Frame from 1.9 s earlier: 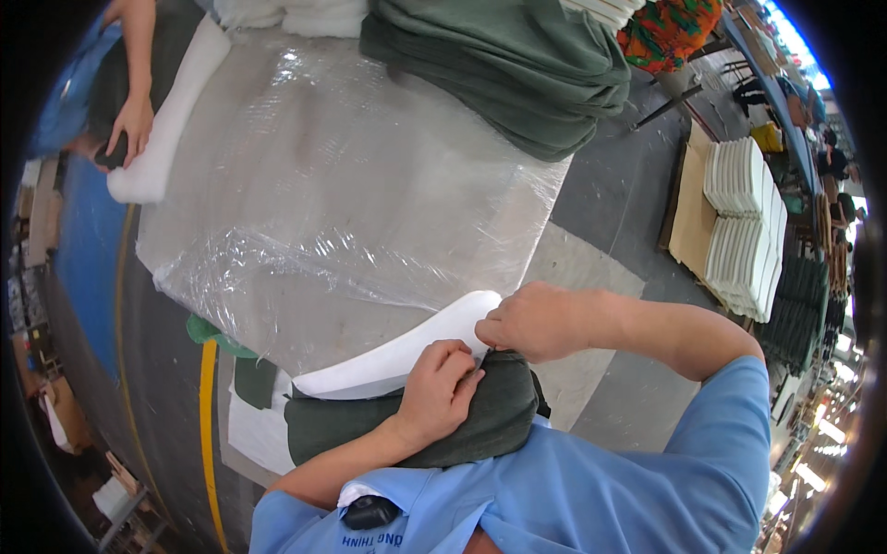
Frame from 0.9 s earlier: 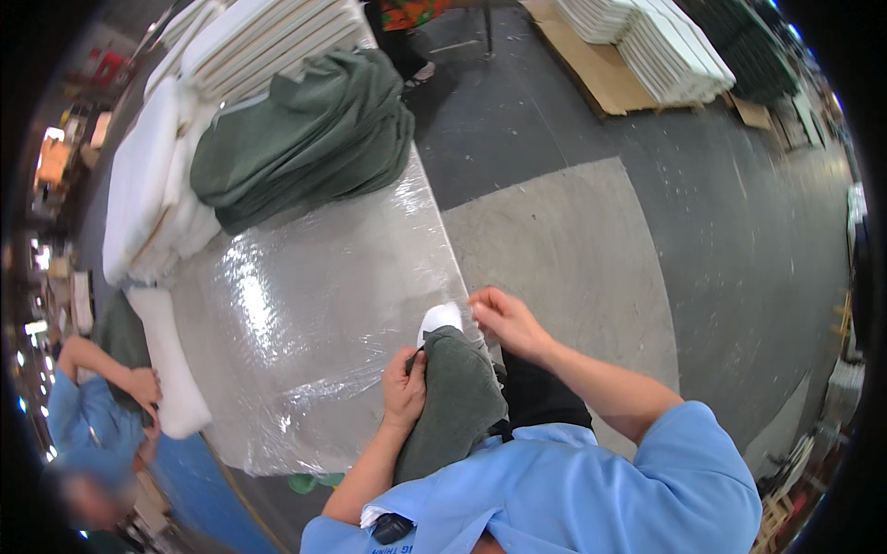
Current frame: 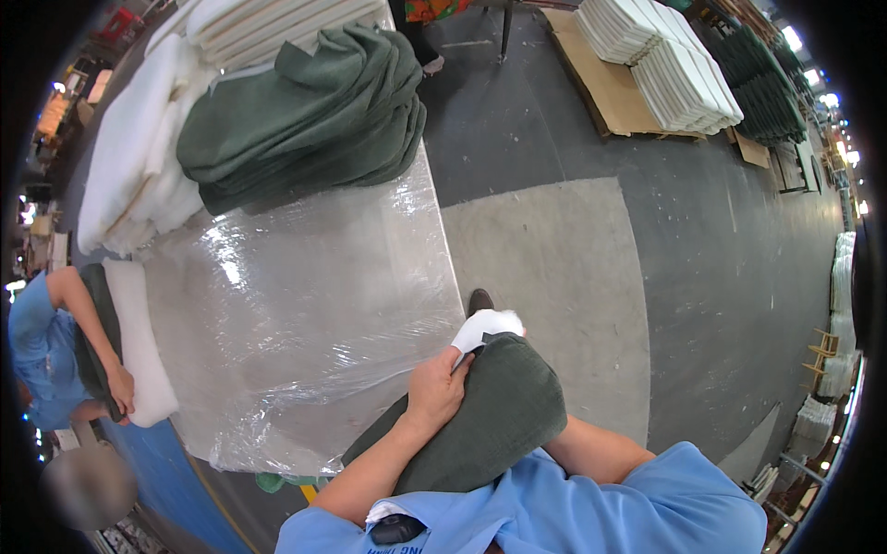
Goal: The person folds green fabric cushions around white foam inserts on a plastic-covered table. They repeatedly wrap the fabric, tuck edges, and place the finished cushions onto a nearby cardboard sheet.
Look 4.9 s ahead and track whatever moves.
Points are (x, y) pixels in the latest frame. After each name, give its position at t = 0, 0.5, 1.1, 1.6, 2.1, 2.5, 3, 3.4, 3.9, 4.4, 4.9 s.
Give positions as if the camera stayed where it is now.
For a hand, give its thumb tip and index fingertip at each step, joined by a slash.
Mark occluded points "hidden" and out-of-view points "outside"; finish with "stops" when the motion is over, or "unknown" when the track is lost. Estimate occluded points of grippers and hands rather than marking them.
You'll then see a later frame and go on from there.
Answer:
left hand: (470, 357)/(466, 356) (473, 350)/(466, 349) (476, 341)/(468, 343) (465, 353)/(460, 351) (481, 358)/(477, 354) (493, 358)/(489, 352) (504, 333)/(489, 339) (499, 330)/(484, 330) (498, 331)/(484, 331) (490, 341)/(476, 340) (487, 342)/(481, 336)
right hand: (511, 344)/(487, 351) (509, 365)/(491, 370) (495, 368)/(484, 368) (510, 321)/(501, 315) (520, 334)/(519, 331) (523, 345)/(521, 345) (517, 332)/(517, 338) (513, 329)/(512, 336) (498, 343)/(499, 347) (537, 332)/(527, 344) (503, 354)/(516, 372)

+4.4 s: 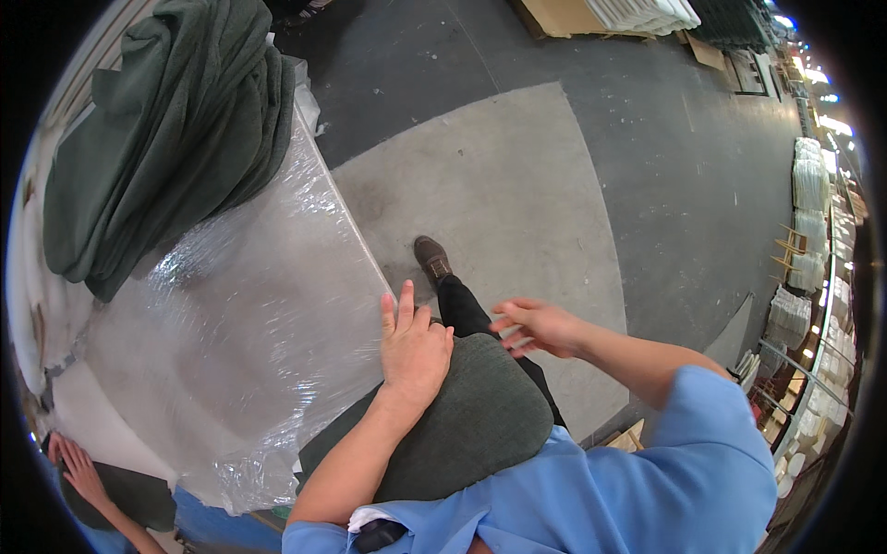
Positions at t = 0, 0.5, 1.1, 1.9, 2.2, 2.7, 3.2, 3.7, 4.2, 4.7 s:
foam cushion with green fabric cover: (455, 421) (456, 423) (420, 426) (430, 422) (413, 438) (369, 430) (363, 439) (441, 436) (423, 424) (424, 420)
left hand: (451, 332)/(434, 331) (447, 332)/(439, 324) (413, 412)/(418, 373) (431, 403)/(431, 365) (434, 392)/(427, 355) (408, 492)/(381, 460) (363, 530)/(325, 498) (455, 491)/(428, 434) (474, 349)/(459, 333) (477, 337)/(463, 340)
right hand: (504, 309)/(493, 317) (469, 348)/(487, 357) (487, 307)/(466, 333) (442, 348)/(463, 340) (430, 351)/(449, 337) (446, 349)/(451, 346) (437, 378)/(422, 341) (460, 366)/(452, 365) (471, 352)/(457, 356) (472, 332)/(462, 337)

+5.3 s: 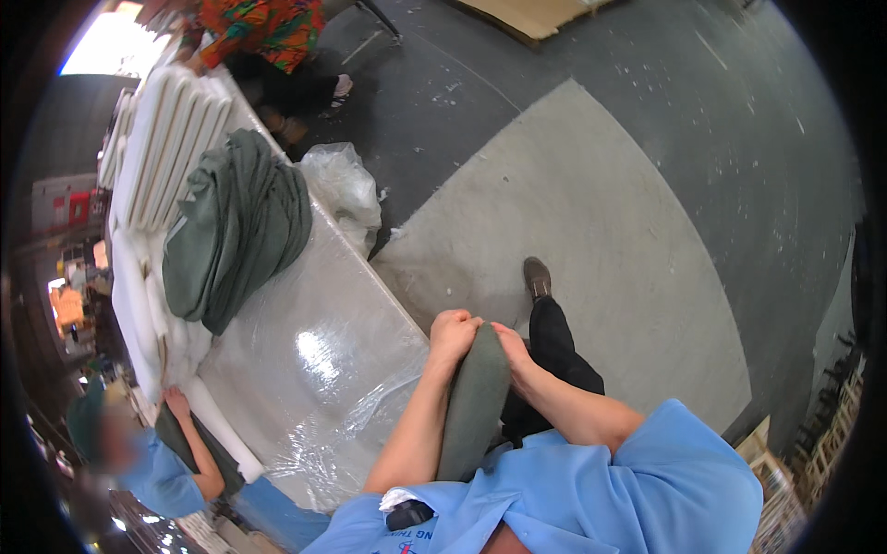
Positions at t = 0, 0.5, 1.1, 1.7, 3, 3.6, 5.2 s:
foam cushion with green fabric cover: (474, 404) (494, 389) (500, 395) (496, 393) (468, 407) (441, 400) (445, 422)
left hand: (480, 318)/(472, 326) (503, 292)/(498, 309) (476, 314)/(478, 324) (473, 314)/(472, 323) (421, 407)/(410, 405) (406, 424)/(407, 426) (420, 463)/(434, 465)
right hand: (484, 322)/(477, 327) (503, 295)/(488, 311) (471, 334)/(474, 343) (470, 320)/(472, 339) (413, 335)/(441, 341) (391, 371)/(391, 349) (365, 367)/(369, 358)

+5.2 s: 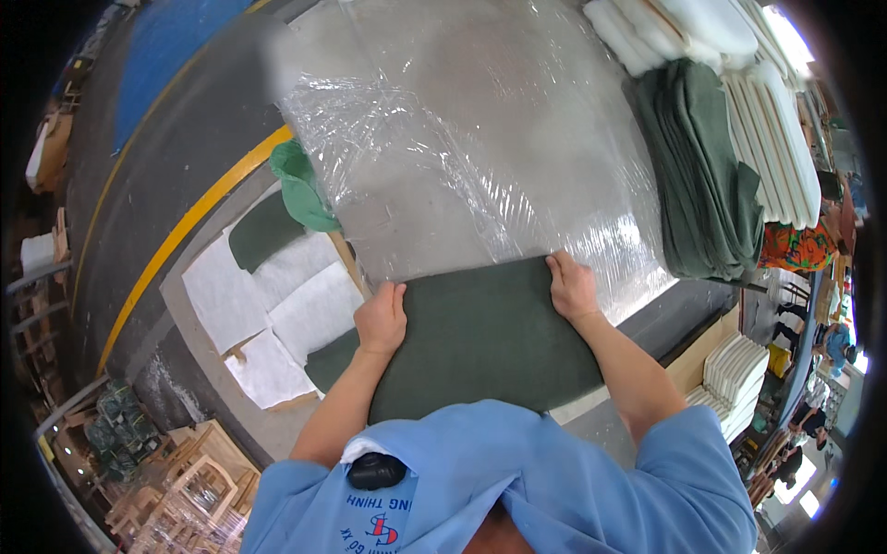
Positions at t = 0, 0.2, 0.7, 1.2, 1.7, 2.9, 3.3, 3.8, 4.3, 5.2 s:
foam cushion with green fabric cover: (482, 346) (484, 340) (486, 334) (498, 322) (490, 302) (470, 347) (467, 348) (483, 345) stops
left hand: (402, 287)/(393, 298) (401, 283)/(393, 280) (330, 335)/(367, 327) (431, 374)/(411, 332) (474, 290)/(461, 248) (432, 309)/(418, 285) (447, 301)/(437, 280) (466, 275)/(449, 278) (445, 371)/(454, 336) (379, 345)/(351, 300)
right hand: (545, 260)/(549, 262) (552, 246)/(552, 246) (625, 305)/(588, 309) (633, 292)/(591, 294) (658, 239)/(646, 207) (534, 304)/(539, 283) (539, 279)/(539, 277) (542, 269)/(543, 267) (471, 381)/(471, 339) (557, 347)/(584, 310)

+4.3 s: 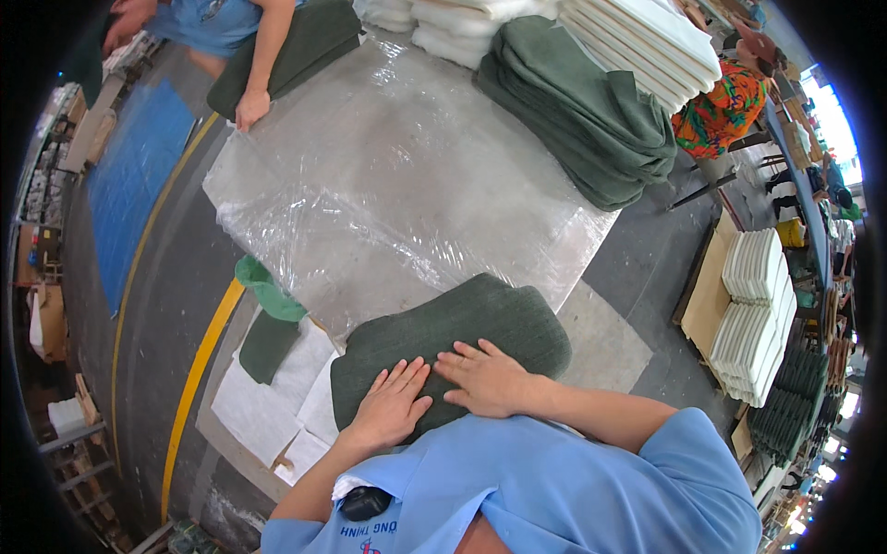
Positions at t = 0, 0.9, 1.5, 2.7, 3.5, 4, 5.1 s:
foam cushion with green fabric cover: (450, 356) (448, 361) (447, 331) (456, 381) (471, 381) (474, 378) (464, 377)
left hand: (426, 396)/(424, 365) (364, 393)/(334, 367) (339, 325)/(351, 333) (412, 370)/(408, 359) (414, 339)/(405, 352) (416, 341)/(405, 344) (363, 384)/(379, 391)
right hand: (450, 396)/(440, 361) (518, 335)/(539, 293) (517, 233)/(510, 239) (500, 409)/(475, 381) (494, 282)/(491, 287) (482, 284)/(483, 291) (531, 304)/(544, 324)

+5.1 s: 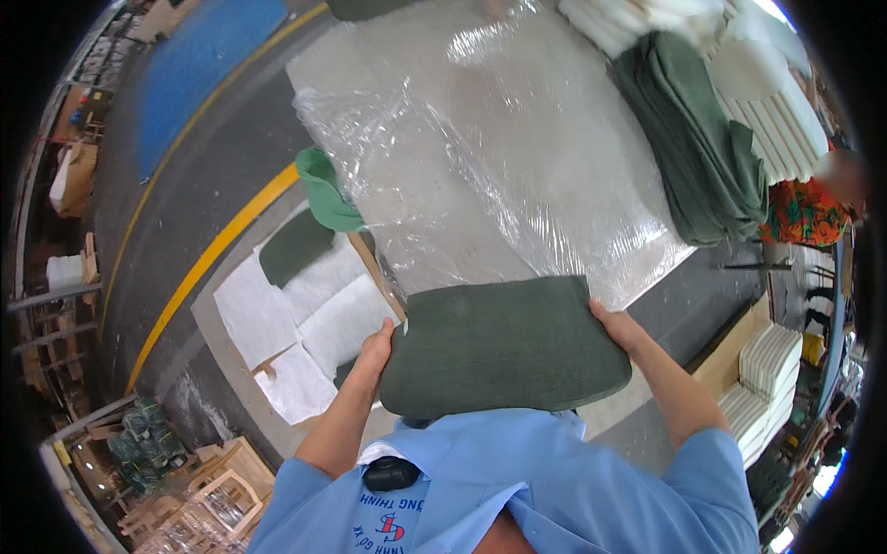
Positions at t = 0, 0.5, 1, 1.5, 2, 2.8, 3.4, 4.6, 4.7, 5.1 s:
foam cushion with green fabric cover: (499, 346) (533, 312) (534, 312) (533, 311) (521, 217) (497, 333) (501, 330) (523, 261) (523, 258) (495, 260)
left hand: (392, 318)/(404, 331) (424, 327)/(426, 297) (517, 345)/(520, 299) (518, 328)/(516, 281) (502, 299)/(478, 242) (494, 276)/(494, 258) (497, 260)/(486, 252) (389, 194)/(416, 182) (367, 159)/(408, 155) (409, 90)/(441, 110)
right hand: (590, 300)/(590, 324) (658, 294)/(617, 311) (585, 340)/(597, 301) (600, 303)/(626, 267) (588, 258)/(581, 237) (536, 292)/(541, 282) (545, 276)/(551, 263) (610, 339)/(627, 304) (590, 351)/(614, 318) (522, 400)/(535, 363)

